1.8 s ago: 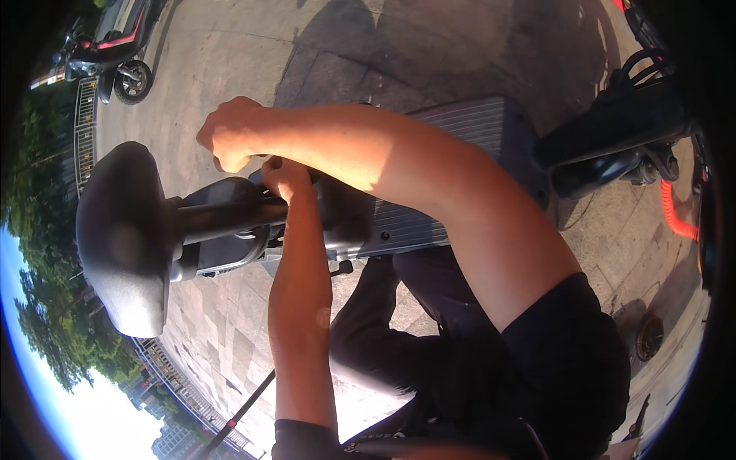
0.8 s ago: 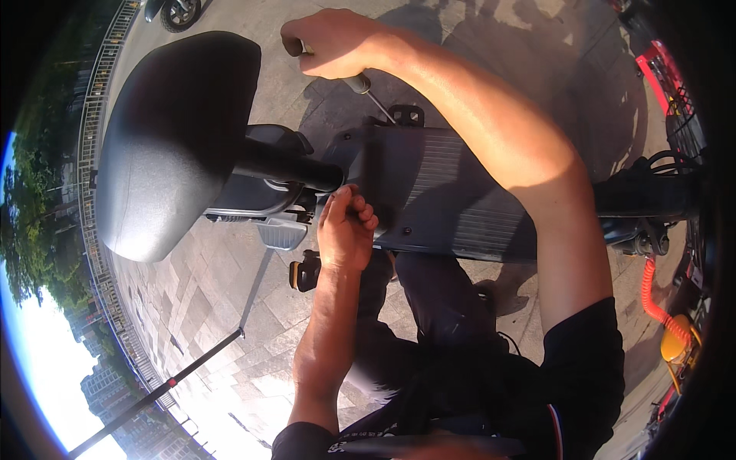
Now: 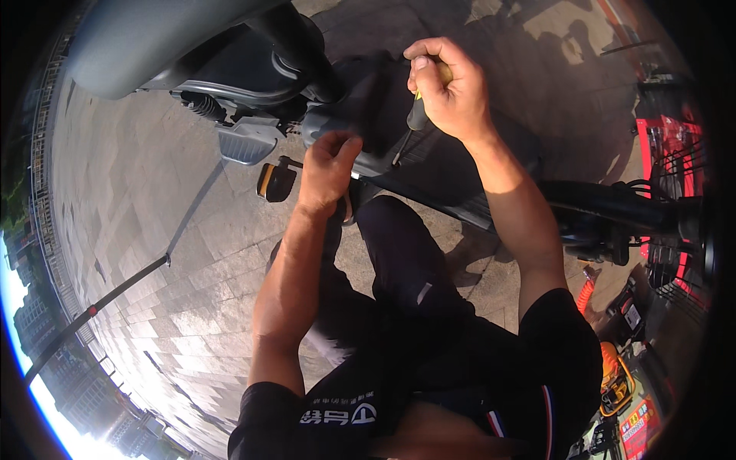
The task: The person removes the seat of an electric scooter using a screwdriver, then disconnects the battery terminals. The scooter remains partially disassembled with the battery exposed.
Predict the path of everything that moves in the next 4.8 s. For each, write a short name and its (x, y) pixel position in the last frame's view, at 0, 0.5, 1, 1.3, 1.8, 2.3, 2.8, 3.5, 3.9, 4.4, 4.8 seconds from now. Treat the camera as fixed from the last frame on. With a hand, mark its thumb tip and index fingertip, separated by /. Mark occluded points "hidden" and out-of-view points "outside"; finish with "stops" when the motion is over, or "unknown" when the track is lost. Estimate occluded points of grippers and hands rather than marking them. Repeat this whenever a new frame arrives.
black and yellow screwdriver: (419, 114) (422, 135) (430, 160) (510, 194) (489, 288) (457, 281) stops
ribbed black scooter deck cover: (423, 149) (423, 149) (423, 149) (423, 149) (423, 149) (423, 149) (430, 135) (484, 131) (499, 138) (514, 202) (483, 246)
left hand: (356, 138)/(357, 140) (360, 133)/(356, 130) (340, 125)/(335, 122) (317, 117)/(302, 113) (306, 107)/(303, 121) (295, 101)/(293, 113) (307, 104)/(292, 95) (294, 104)/(296, 110) (291, 98)/(292, 113) (284, 132)/(285, 141) (371, 202)/(343, 166)
right hand: (414, 62)/(407, 58) (413, 99)/(420, 77) (451, 157)/(430, 141) (538, 186)/(542, 165) (501, 293)/(497, 290) (508, 217)/(513, 209) (512, 213)/(524, 202) (565, 226)/(588, 210) (595, 247)/(617, 221) (566, 341)/(603, 300) (500, 346)/(510, 317)

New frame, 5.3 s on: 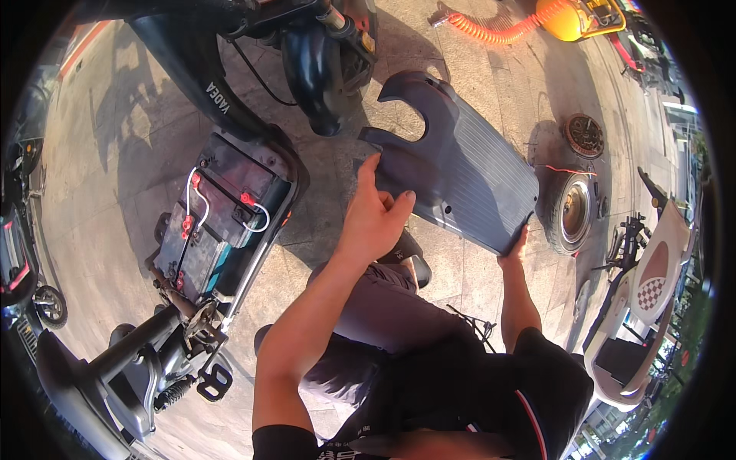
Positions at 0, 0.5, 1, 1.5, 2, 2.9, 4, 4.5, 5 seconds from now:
black and yellow screwdriver: (402, 205) (402, 205) (402, 205) (408, 165) (264, 151) (129, 199) (134, 318) (132, 324) (135, 311)
ribbed black scooter deck cover: (460, 164) (453, 147) (435, 126) stops
left hand: (403, 201)/(370, 164) (398, 113)/(386, 106) (335, 221)/(340, 221) (334, 226)/(339, 224) (286, 267)/(283, 257) (268, 243)/(253, 237) (263, 246)/(248, 239) (267, 243)/(253, 238) (272, 241)/(256, 235)
right hand: (527, 224)/(510, 218) (504, 197)/(493, 202) (430, 209)/(434, 196) (426, 174)/(420, 157) (324, 104)/(313, 48) (105, 163)/(97, 155) (115, 309)/(108, 310) (108, 320)/(110, 307) (104, 300)/(110, 305)

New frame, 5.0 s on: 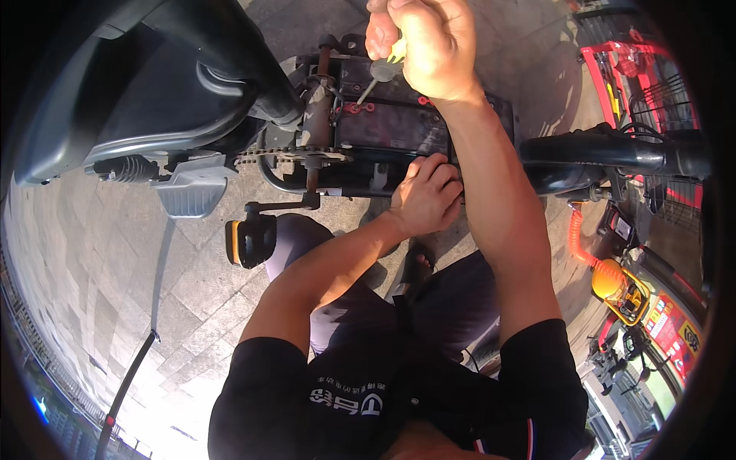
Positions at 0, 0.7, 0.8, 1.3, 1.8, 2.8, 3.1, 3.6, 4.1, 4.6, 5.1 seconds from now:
black and yellow screwdriver: (383, 70) (373, 53) (370, 55) (358, 56) (365, 57) (362, 56) (410, 55) (461, 59) (437, 54) (397, 49) (400, 32)
left hand: (456, 203)/(459, 187) (357, 97)/(347, 75) (359, 88)/(353, 68) (365, 75)/(352, 71) (363, 82)/(349, 71) (343, 106)/(343, 98) (342, 104)/(340, 98) (344, 100)/(339, 91) (348, 104)/(341, 99) (336, 99)/(334, 94) (339, 58)/(344, 64)
right hand: (388, 0)/(373, 10) (365, 29)/(367, 15) (365, 32)/(355, 20) (322, 9)/outside (324, 3)/outside (387, 45)/(374, 16) (445, 30)/(436, 0) (508, 35)/(509, 21) (471, 27)/(474, 12) (413, 18)/outside outside

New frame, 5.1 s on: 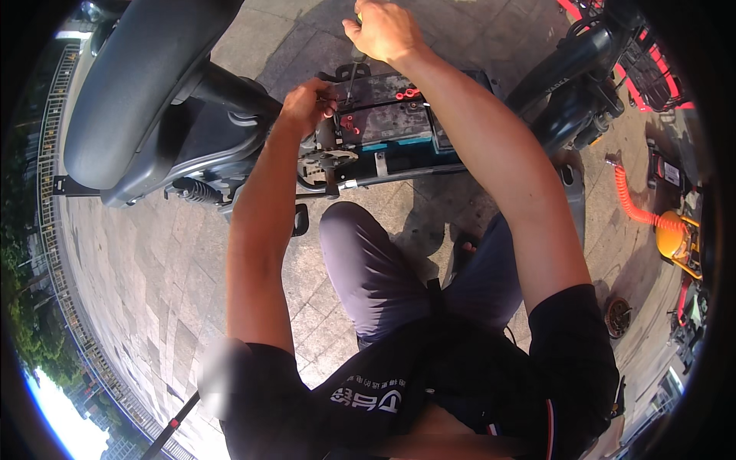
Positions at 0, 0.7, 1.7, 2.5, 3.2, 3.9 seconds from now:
black and yellow screwdriver: (358, 53) (356, 52) (333, 66) (325, 70) (338, 61) (337, 61)
left hand: (329, 87)/(335, 90) (352, 122)/(340, 125) (350, 122)/(336, 114) (346, 114)/(336, 101) (349, 92)/(340, 90) (349, 90)/(340, 90)
right hand: (347, 21)/(360, 10) (343, 24)/(360, 12) (298, 24)/(307, 29) (303, 65)/(303, 52) (291, 36)/(300, 30) (297, 33)/(309, 24)

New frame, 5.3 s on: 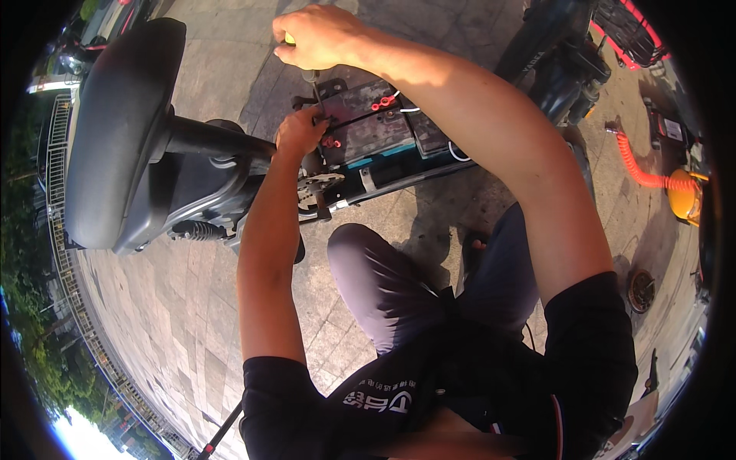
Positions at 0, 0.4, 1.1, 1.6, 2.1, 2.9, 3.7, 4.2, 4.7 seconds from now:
black and yellow screwdriver: (309, 74) (365, 42) (505, 123) (506, 128) (513, 129) (409, 67) (367, 59) (371, 53) (367, 63)
left hand: (326, 124)/(318, 118) (282, 93)/(289, 93) (323, 149)/(317, 142) (315, 157)/(314, 152) (324, 151)/(320, 140) (381, 109)/(378, 98) (381, 110)/(378, 99) (378, 87)/(378, 79) (375, 84)/(375, 76)
right hand: (279, 51)/(287, 39) (362, 3)/(369, 1) (534, 98)/(531, 99) (534, 105)/(531, 104) (542, 105)/(539, 103) (401, 42)/(410, 33) (334, 34)/(346, 28) (345, 25)/(351, 22) (341, 44)/(340, 33)

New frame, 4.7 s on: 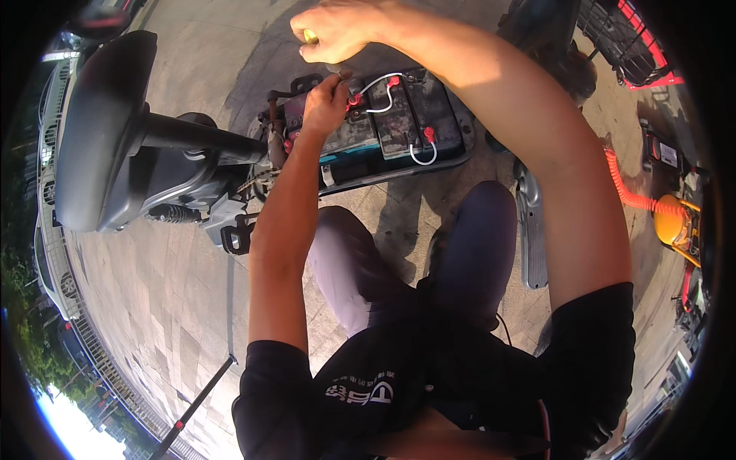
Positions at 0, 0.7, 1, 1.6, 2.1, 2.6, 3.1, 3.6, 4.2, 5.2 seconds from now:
black and yellow screwdriver: (333, 64) (332, 61) (336, 52) (330, 55) (326, 60) (336, 56) (337, 55) (339, 25) (379, 55) (451, 121)
left hand: (346, 83)/(348, 75) (351, 84)/(352, 80) (358, 78)/(351, 80) (355, 80)/(351, 77) (357, 81)/(351, 78) (360, 100)/(354, 95) (363, 101)/(353, 99) (313, 80)/(318, 86) (277, 103)/(279, 107) (304, 100)/(309, 100)
right hand: (309, 46)/(311, 34) (316, 49)/(316, 40) (303, 36)/(319, 23) (291, 32)/(311, 23) (286, 36)/(308, 27) (312, 42)/(314, 31) (326, 34)/(313, 25) outside (410, 46)/(411, 49) (457, 135)/(453, 116)

